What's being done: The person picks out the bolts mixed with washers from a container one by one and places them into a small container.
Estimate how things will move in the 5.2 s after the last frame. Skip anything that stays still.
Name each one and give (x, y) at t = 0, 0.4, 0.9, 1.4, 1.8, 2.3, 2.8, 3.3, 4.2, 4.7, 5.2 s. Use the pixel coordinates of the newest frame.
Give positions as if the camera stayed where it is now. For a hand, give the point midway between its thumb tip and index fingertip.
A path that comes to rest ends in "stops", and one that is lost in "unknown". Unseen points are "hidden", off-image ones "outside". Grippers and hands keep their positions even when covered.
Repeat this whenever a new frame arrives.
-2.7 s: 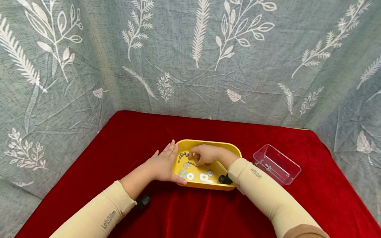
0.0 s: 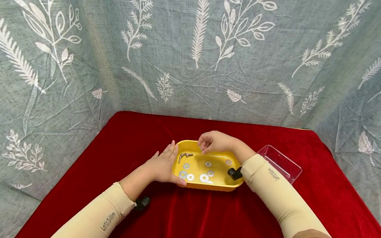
thin silver bolt: (201, 149) (217, 142) (244, 137) (267, 140) (278, 145) (282, 151) (275, 159) hidden hidden hidden hidden
right hand: (193, 149) (208, 142) (234, 138) (256, 141) (268, 146) (271, 152) (271, 152) (262, 145) (223, 137) (202, 139) (187, 150)

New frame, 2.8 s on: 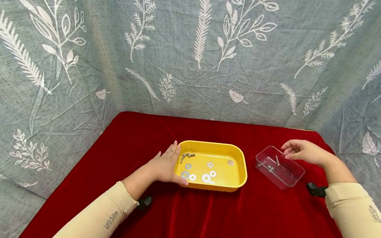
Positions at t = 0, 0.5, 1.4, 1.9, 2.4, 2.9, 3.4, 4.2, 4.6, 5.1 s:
right hand: (274, 152) (264, 146) (225, 138) (204, 139) (189, 150) (184, 155) (187, 158) (187, 160) (188, 163) (186, 161)

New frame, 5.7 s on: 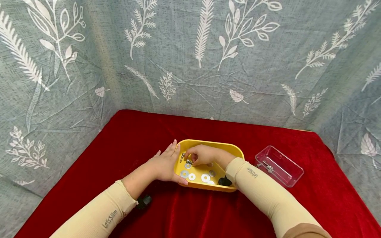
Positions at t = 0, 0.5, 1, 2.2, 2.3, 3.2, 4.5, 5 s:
thick silver bolt: (189, 162) (190, 162) (192, 158) (210, 143) (213, 141) (262, 138) (279, 154) (272, 159)
right hand: (182, 162) (184, 162) (185, 159) (202, 145) (206, 144) (252, 140) (271, 150) (270, 147)

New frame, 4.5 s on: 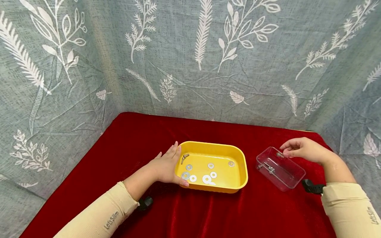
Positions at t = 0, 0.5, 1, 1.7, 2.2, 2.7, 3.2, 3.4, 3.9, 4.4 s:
thick silver bolt: (280, 155) (273, 160) hidden hidden hidden hidden hidden hidden hidden hidden
right hand: (272, 151) (271, 148) (253, 140) (220, 136) (203, 141) (190, 149) (184, 155) (184, 157) (185, 160) (185, 160)

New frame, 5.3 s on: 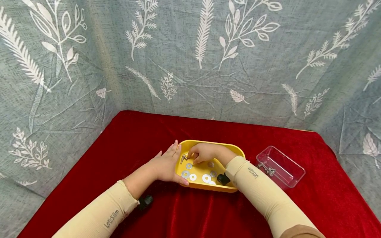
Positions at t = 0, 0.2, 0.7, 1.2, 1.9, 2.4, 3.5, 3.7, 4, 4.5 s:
thick silver bolt: (186, 157) (185, 157) (185, 158) (184, 158) (185, 157) (188, 155) (214, 135) (226, 130) (241, 129) (269, 135)
right hand: (183, 160) (183, 160) (179, 158) (177, 159) (178, 157) (182, 155) (207, 137) (218, 133) (233, 132) (259, 137)

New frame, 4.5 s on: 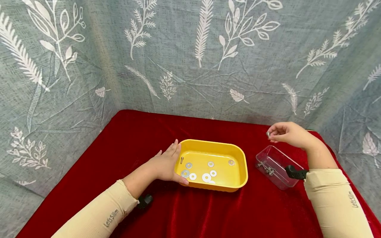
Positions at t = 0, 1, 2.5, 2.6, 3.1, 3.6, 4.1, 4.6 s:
thick silver bolt: (268, 135) (283, 151) hidden hidden hidden hidden hidden hidden
right hand: (259, 137) (274, 151) (240, 136) (233, 136) (200, 144) (184, 154) (179, 160) (177, 160)

